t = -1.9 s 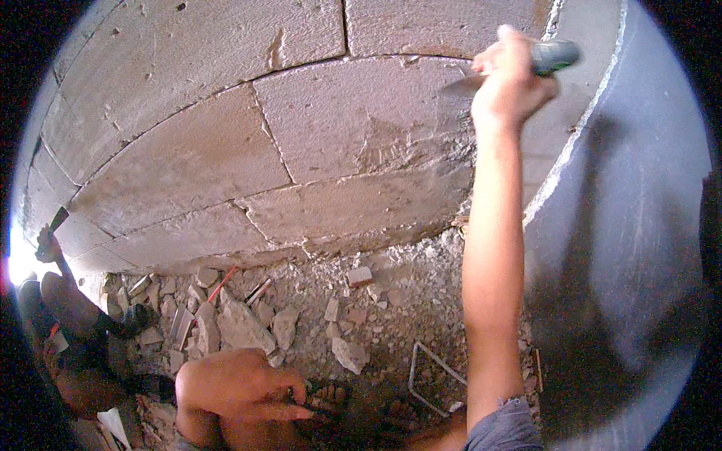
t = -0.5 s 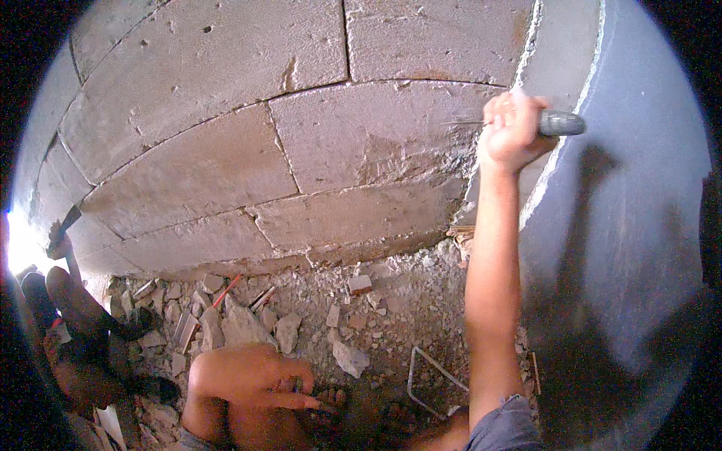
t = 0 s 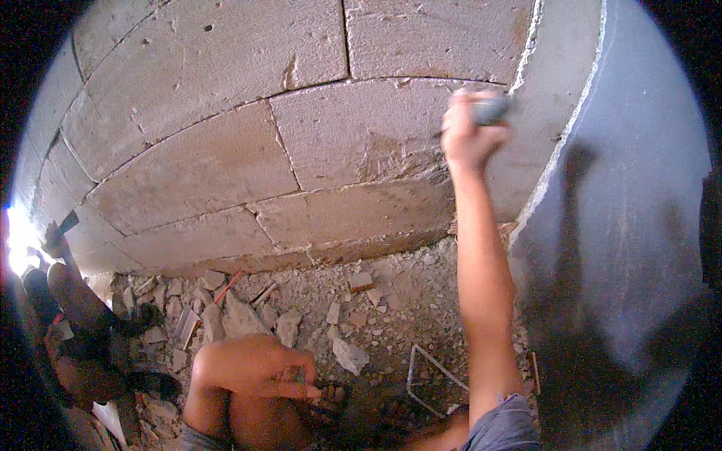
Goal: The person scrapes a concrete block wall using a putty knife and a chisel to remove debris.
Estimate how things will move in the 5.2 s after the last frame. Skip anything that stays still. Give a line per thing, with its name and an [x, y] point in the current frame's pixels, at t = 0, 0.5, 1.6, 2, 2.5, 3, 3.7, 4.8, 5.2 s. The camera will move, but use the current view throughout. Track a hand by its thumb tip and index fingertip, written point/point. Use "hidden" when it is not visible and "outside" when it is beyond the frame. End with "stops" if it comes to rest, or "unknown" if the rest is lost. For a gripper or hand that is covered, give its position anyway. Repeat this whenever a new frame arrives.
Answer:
putty knife with grey-green handle: [472, 116] [483, 129] [433, 135] [455, 204] [424, 236] [427, 256] [483, 109] [387, 143] [397, 145]
left hand: [312, 400]/[305, 383] [314, 399]/[307, 381] [321, 394]/[309, 377] [348, 368]/[332, 352] [344, 372]/[338, 354] [346, 382]/[334, 360] [311, 392]/[303, 376] stops
right hand: [459, 89]/[459, 109] [483, 94]/[480, 108] [426, 116]/[426, 118] [441, 199]/[447, 199] [410, 238]/[419, 233] [410, 259]/[417, 246] [543, 55]/[505, 60] [380, 99]/[374, 127] [384, 111]/[379, 130]

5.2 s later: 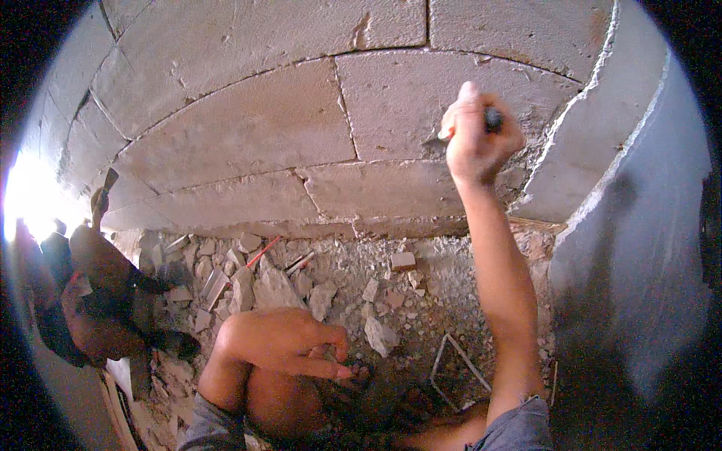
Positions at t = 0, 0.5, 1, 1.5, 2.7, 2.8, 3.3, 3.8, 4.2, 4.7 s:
putty knife with grey-green handle: [472, 126] [458, 128] [458, 136] [484, 138] [524, 119] [522, 119] [518, 116] [529, 102] [519, 110] [514, 107]
right hand: [462, 87]/[454, 107] [485, 73]/[474, 114] [462, 89]/[459, 116] [501, 93]/[493, 125] [534, 78]/[530, 100] [533, 77]/[529, 102] [524, 71]/[523, 100] [536, 56]/[533, 76] [530, 65]/[527, 90] [522, 57]/[521, 88]

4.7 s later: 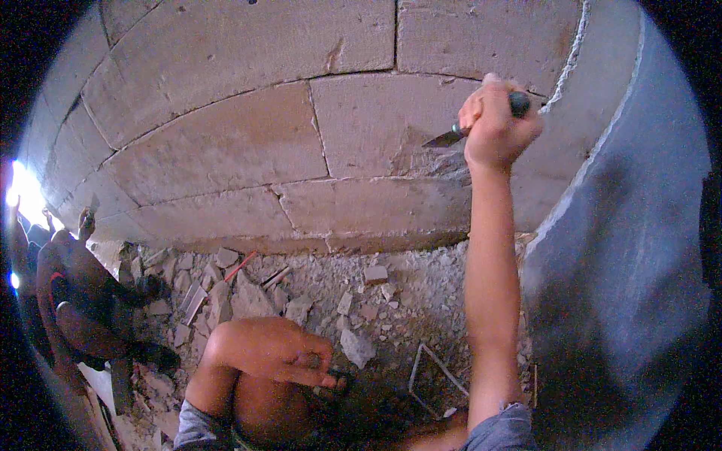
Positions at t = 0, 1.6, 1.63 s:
putty knife with grey-green handle: [478, 123] [472, 145] [471, 149]
right hand: [487, 75]/[486, 105] [478, 106]/[475, 127] [479, 108]/[476, 129]

